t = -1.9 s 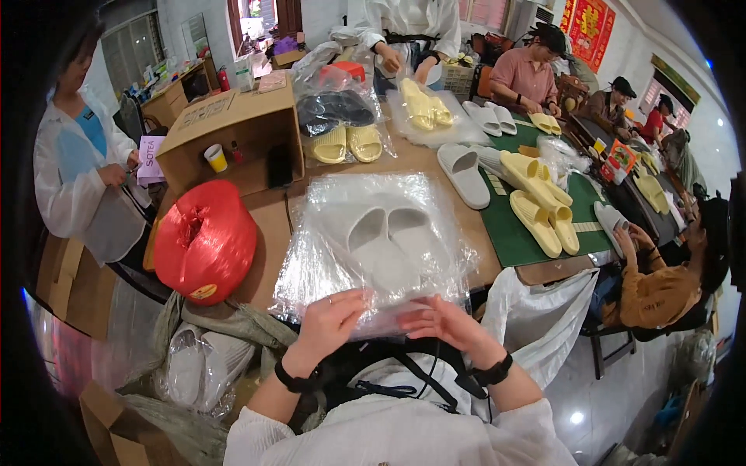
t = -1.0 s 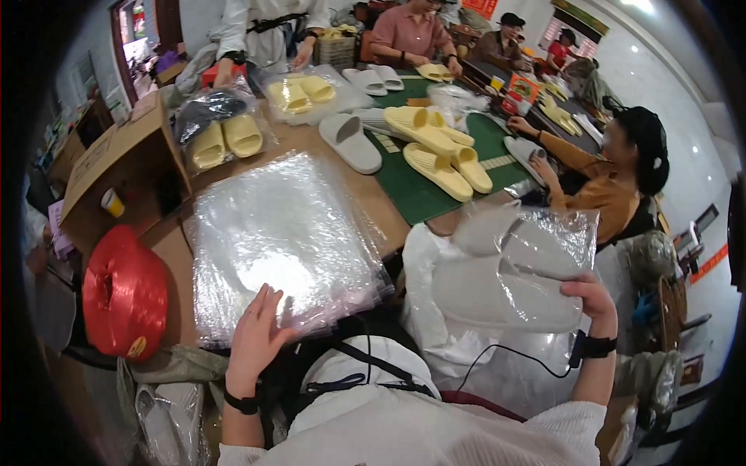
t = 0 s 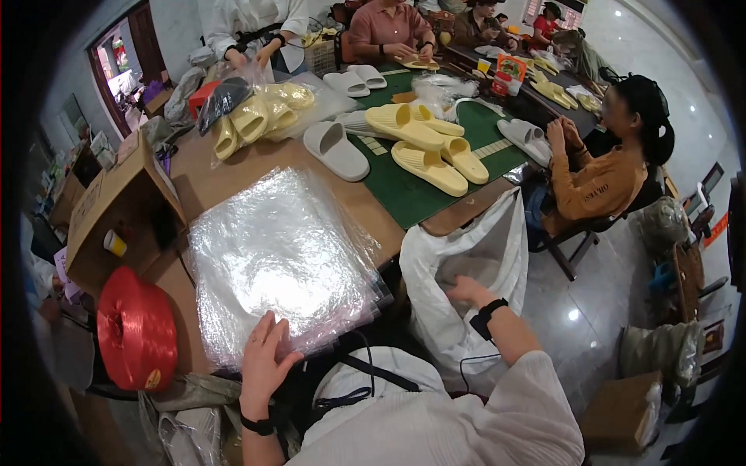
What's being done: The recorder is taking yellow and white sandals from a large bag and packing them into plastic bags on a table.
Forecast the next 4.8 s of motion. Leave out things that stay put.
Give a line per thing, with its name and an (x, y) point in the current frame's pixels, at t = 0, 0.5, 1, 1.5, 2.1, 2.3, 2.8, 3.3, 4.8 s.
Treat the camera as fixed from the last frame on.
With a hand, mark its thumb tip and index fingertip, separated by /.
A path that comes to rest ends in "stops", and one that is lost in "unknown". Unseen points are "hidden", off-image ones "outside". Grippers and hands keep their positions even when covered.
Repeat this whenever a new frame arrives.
pair of yellow sandals: (413, 125) (413, 125) (393, 117) (265, 225) (276, 265) (281, 261) (329, 224) (418, 254) (425, 259)
left hand: (298, 357)/(282, 324) (298, 358)/(281, 326) (301, 354)/(284, 326) (305, 351)/(287, 323) (305, 352)/(287, 323) (306, 351)/(289, 322) (306, 351)/(289, 321) (310, 362)/(297, 328) (279, 343)/(286, 328)
right hand: (444, 293)/(456, 281) (441, 171)/(450, 167) (424, 135)/(425, 135) (345, 211)/(341, 204) (313, 267)/(314, 247) (284, 265)/(283, 248) (335, 215)/(346, 218) (426, 251)/(420, 244) (421, 265)/(421, 249)

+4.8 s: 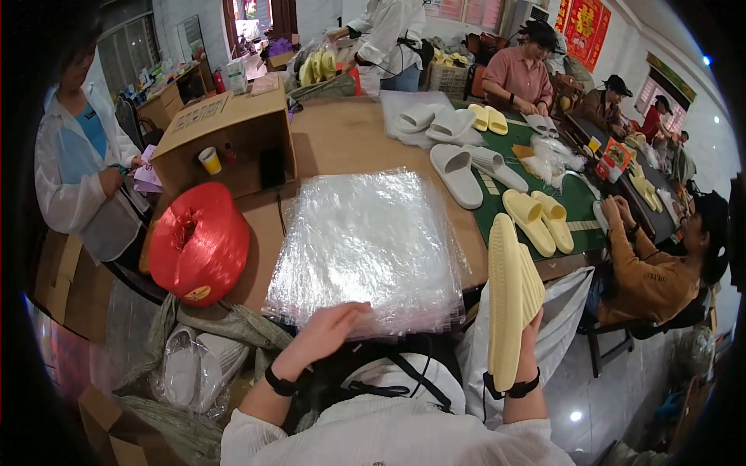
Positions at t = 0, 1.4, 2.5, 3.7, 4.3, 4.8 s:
pair of yellow sandals: (512, 297) (396, 298) (373, 240) stops
left hand: (354, 315)/(365, 306) (404, 325)/(429, 311) (348, 302)/(360, 276) (334, 314)/(333, 316) (331, 307)/(339, 302) (341, 318)/(342, 310)
right hand: (506, 301)/(510, 288) (412, 308)/(414, 300) (460, 318)/(464, 304) (458, 294)/(458, 302) (472, 277)/(469, 272) (409, 326)/(404, 296)

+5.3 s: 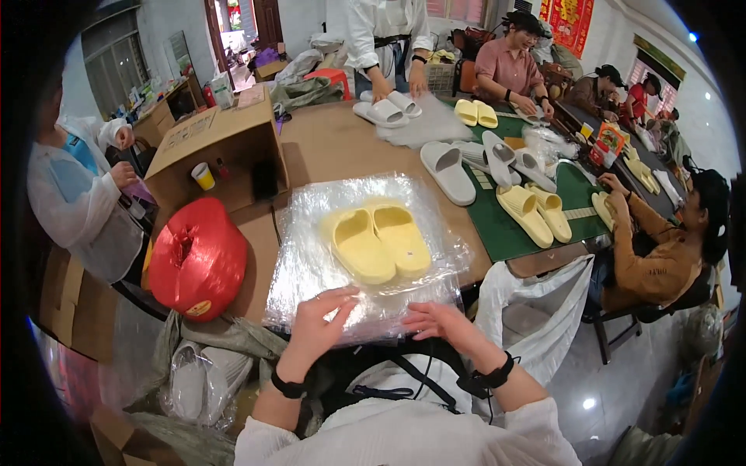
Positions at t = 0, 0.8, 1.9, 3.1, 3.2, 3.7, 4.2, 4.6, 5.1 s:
pair of yellow sandals: (378, 240) (533, 277) (524, 360) hidden hidden hidden hidden hidden hidden
pair of yellow sandals: (534, 214) (534, 214) (534, 214) (518, 217) (511, 229) (510, 242) (509, 286) (498, 297) (484, 299)
clear plastic bag: (380, 242) (542, 280) (525, 356) hidden hidden hidden hidden hidden hidden
left hand: (351, 309)/(354, 301) (356, 323)/(355, 301) (343, 335)/(343, 306) (347, 332)/(344, 306) (349, 332)/(344, 304) (364, 327)/(356, 300) (364, 330)/(365, 302) (344, 294)/(350, 294) (370, 318)/(365, 298)
right hand: (429, 303)/(414, 303) (574, 312)/(569, 283) (505, 365)/(514, 361) (518, 217)/(529, 223) (514, 230)/(525, 235) (518, 243)/(521, 243) (515, 289)/(518, 269) (493, 305)/(501, 282) (488, 304)/(490, 287)

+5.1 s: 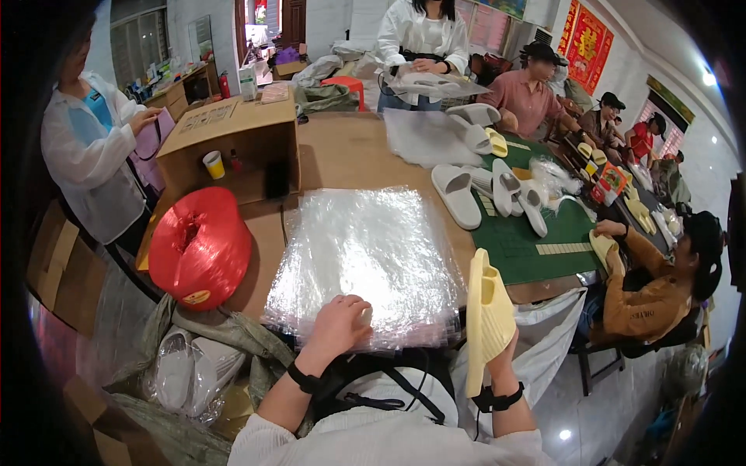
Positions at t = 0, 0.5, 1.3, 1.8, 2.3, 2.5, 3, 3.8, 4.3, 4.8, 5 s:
pair of yellow sandals: (488, 318) (438, 344) (388, 277) (366, 252) (370, 254) (370, 254) (370, 254) (370, 254) (370, 254) (371, 245) (371, 247)
clear plastic bag: (365, 266) (361, 263) (367, 264) (366, 266) (366, 267) (367, 269) (377, 262) (368, 264) (369, 256) (372, 248) (373, 250)
left hand: (370, 327)/(367, 306) (369, 298)/(371, 294) (397, 333)/(412, 320) (345, 335)/(334, 296) (300, 325)/(298, 298) (295, 329)/(301, 310) (325, 358)/(318, 323) (319, 307)/(312, 317) (360, 328)/(352, 294) stops
right hand: (486, 324)/(489, 309) (462, 351)/(466, 333) (390, 280)/(403, 282) (376, 303)/(387, 278) (452, 334)/(441, 312) (432, 334)/(422, 324) (443, 293)/(440, 298) (366, 330)/(358, 300) (392, 316)/(392, 285) (379, 282)/(394, 259) (356, 261)/(379, 256)

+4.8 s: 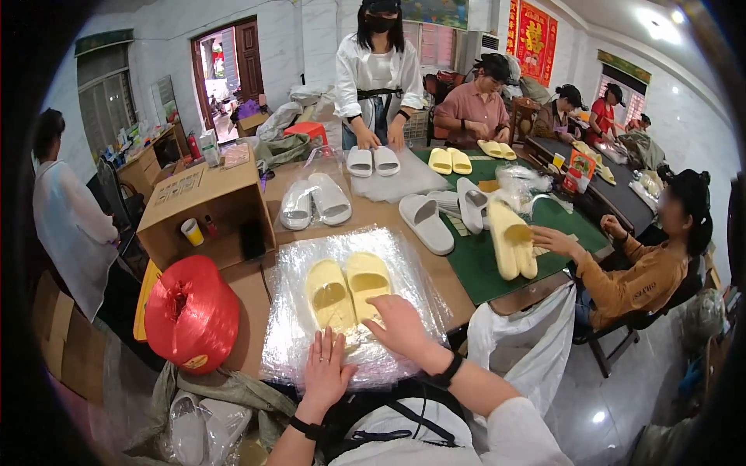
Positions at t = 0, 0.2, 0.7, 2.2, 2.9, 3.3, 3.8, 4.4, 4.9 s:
pair of yellow sandals: (349, 292) (351, 293) (351, 297) (525, 359) (509, 360) stops
pair of yellow sandals: (512, 239) (512, 239) (512, 239) (512, 239) (512, 239) (493, 250) (477, 268) (504, 278) (559, 295)
clear plastic bag: (351, 295) (354, 295) (355, 298) (530, 356) (509, 357) stops
left hand: (355, 367)/(341, 336) (358, 367)/(342, 337) (356, 367)/(321, 331) (349, 369)/(308, 334) (352, 369)/(312, 336) (354, 373)/(310, 341) (358, 365)/(321, 335) (359, 367)/(346, 341) (362, 364)/(357, 343)
right hand: (365, 324)/(375, 300) (341, 308)/(362, 299) (348, 291)/(355, 292) (510, 360)/(504, 359) (520, 325)/(525, 322) (488, 248)/(516, 245) (477, 259)/(487, 259) (512, 281)/(506, 276) (534, 325)/(526, 317)

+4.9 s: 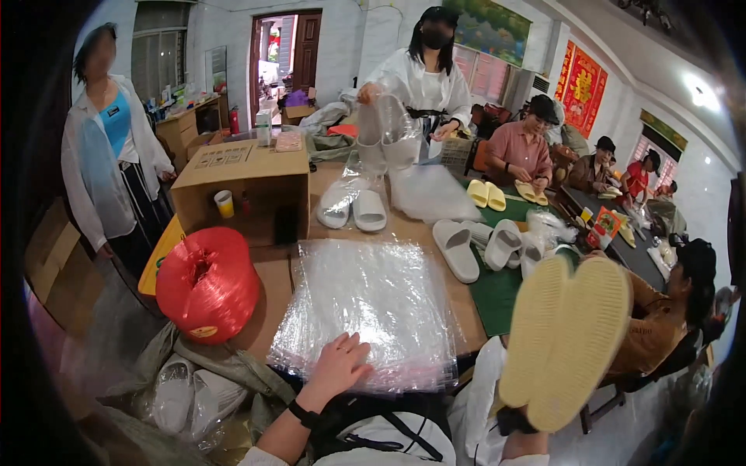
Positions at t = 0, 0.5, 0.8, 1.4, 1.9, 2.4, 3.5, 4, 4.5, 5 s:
pair of yellow sandals: (567, 338) (529, 328) (495, 359) (495, 332) (506, 314) (529, 344) (432, 391) (398, 343) (382, 294) (380, 301)
left hand: (369, 368)/(369, 346) (373, 367)/(372, 343) (379, 392)/(385, 357) (369, 374)/(381, 361) (376, 358)/(376, 351) (363, 330)/(369, 332) (381, 343)/(385, 338) (400, 360)/(410, 353) (365, 357)/(370, 340) (316, 362)/(314, 333)
right hand: (537, 363)/(531, 354) (515, 348)/(511, 337) (515, 384)/(512, 373) (491, 379)/(488, 366) (519, 353)/(514, 342) (518, 384)/(510, 376) (436, 396)/(447, 390) (400, 343)/(406, 340) (369, 306)/(381, 295) (522, 316)/(524, 305)

